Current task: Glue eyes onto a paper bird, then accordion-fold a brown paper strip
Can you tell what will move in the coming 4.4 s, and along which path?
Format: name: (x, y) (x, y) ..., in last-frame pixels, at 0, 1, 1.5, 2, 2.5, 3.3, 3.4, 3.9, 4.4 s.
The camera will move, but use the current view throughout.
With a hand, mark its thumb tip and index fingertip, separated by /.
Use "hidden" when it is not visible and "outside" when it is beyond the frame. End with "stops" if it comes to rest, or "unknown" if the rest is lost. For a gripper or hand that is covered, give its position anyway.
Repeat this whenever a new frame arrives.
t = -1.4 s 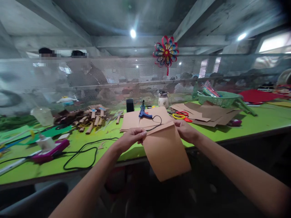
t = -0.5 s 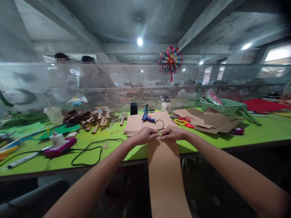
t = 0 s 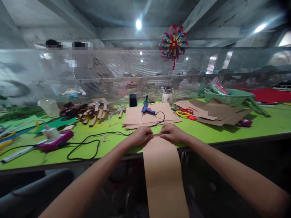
brown paper strip: (164, 176) (167, 182) (166, 182) (168, 187) (169, 189) (167, 188) (167, 188) (165, 179) (163, 176)
left hand: (153, 136)/(153, 137) (148, 137)/(149, 139) (149, 137)/(148, 139) (152, 138)/(150, 139) (152, 139)/(150, 139) (147, 142)/(148, 143) (148, 139)/(147, 142) (159, 133)/(151, 137) (157, 134)/(150, 138)
right hand: (160, 136)/(160, 137) (163, 136)/(164, 137) (163, 135)/(164, 135) (163, 137)/(163, 137) (163, 138)/(163, 137) (165, 139)/(167, 139) (165, 139)/(166, 139) (166, 135)/(167, 137) (163, 132)/(163, 132)

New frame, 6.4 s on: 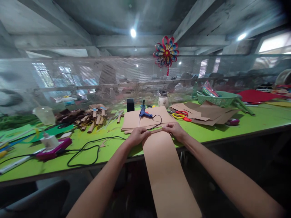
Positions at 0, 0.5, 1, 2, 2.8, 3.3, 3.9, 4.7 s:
brown paper strip: (167, 171) (169, 164) (171, 163) (164, 170) (162, 171) (162, 172) (162, 170) (159, 170)
left hand: (151, 132)/(146, 138) (150, 132)/(145, 139) (148, 130)/(146, 135) (150, 131)/(152, 134) (152, 137)/(151, 138) (151, 137)/(150, 139) (147, 137)/(148, 140) (156, 133)/(150, 138)

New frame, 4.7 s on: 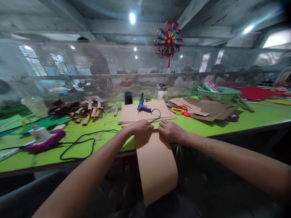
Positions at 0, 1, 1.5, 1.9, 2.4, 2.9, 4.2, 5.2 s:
brown paper strip: (156, 165) (154, 164) (156, 157) (157, 154) (158, 155) (161, 156) (131, 155) (157, 171)
left hand: (154, 128)/(148, 132) (153, 132)/(151, 136) (153, 128)/(151, 131) (151, 130)/(148, 134) (146, 129)/(140, 136) (147, 128)/(141, 135) (148, 117)/(149, 122) (148, 130)/(149, 131)
right hand: (161, 131)/(162, 132) (155, 131)/(160, 135) (157, 124)/(160, 130) (158, 123)/(161, 130) (158, 123)/(161, 129) (159, 120)/(162, 126) (157, 121)/(158, 123) (158, 131)/(158, 131)

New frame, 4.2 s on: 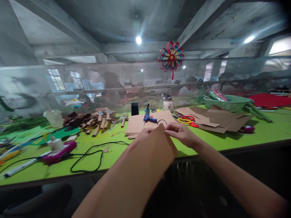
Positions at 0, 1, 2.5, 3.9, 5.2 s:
brown paper strip: (139, 170) (166, 189) (175, 195) (172, 193) (174, 193)
left hand: (156, 128)/(156, 133) (155, 142)/(156, 143) (160, 143)/(159, 144) (164, 137)/(160, 142) (164, 143)/(162, 146)
right hand: (165, 133)/(165, 135) (165, 143)/(165, 143) (170, 142)/(171, 143) (174, 145)/(175, 144) (166, 143)/(168, 145)

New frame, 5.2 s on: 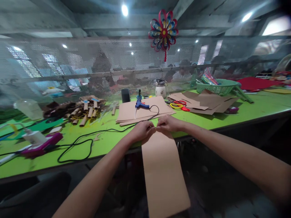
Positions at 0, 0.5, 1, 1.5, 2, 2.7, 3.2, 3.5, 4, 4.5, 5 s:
brown paper strip: (163, 170) (159, 170) (158, 166) (168, 169) (163, 170) (169, 156) (137, 165) (162, 147) (164, 164) (163, 160) (161, 158)
left hand: (154, 128)/(153, 131) (154, 129)/(151, 131) (150, 128)/(149, 130) (147, 130)/(146, 133) (147, 131)/(143, 134) (150, 131)/(150, 132) unknown
right hand: (157, 128)/(158, 130) (157, 129)/(156, 131) (163, 126)/(162, 128) (168, 125)/(167, 127) (168, 128)/(167, 129) (156, 132)/(150, 128) (152, 130)/(153, 128) (155, 126)/(155, 126) (154, 128)/(154, 128) (159, 127)/(160, 128) (162, 128)/(162, 128)

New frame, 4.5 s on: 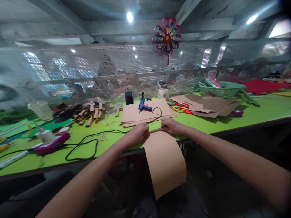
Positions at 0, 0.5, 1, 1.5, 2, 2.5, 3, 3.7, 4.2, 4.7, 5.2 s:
brown paper strip: (165, 162) (164, 160) (162, 159) (164, 155) (163, 159) (160, 165) (156, 167) (153, 168) (153, 161) (173, 176) (175, 171)
left hand: (148, 132)/(147, 135) (144, 136)/(146, 137) (156, 124)/(149, 130) (157, 129)/(150, 133) (156, 130)/(153, 135) (151, 135)/(148, 138) (145, 136)/(143, 140) (140, 139)/(138, 141) (141, 130)/(139, 132) (158, 140)/(159, 141) (155, 122)/(157, 125)
right hand: (162, 129)/(163, 130) (164, 130)/(165, 131) (166, 128)/(167, 130) (166, 127)/(167, 129) (157, 131)/(161, 134) (160, 134)/(163, 137) (162, 134)/(161, 137) (162, 137)/(163, 140) (162, 125)/(166, 130) (169, 148)/(157, 144) (166, 134)/(166, 137)

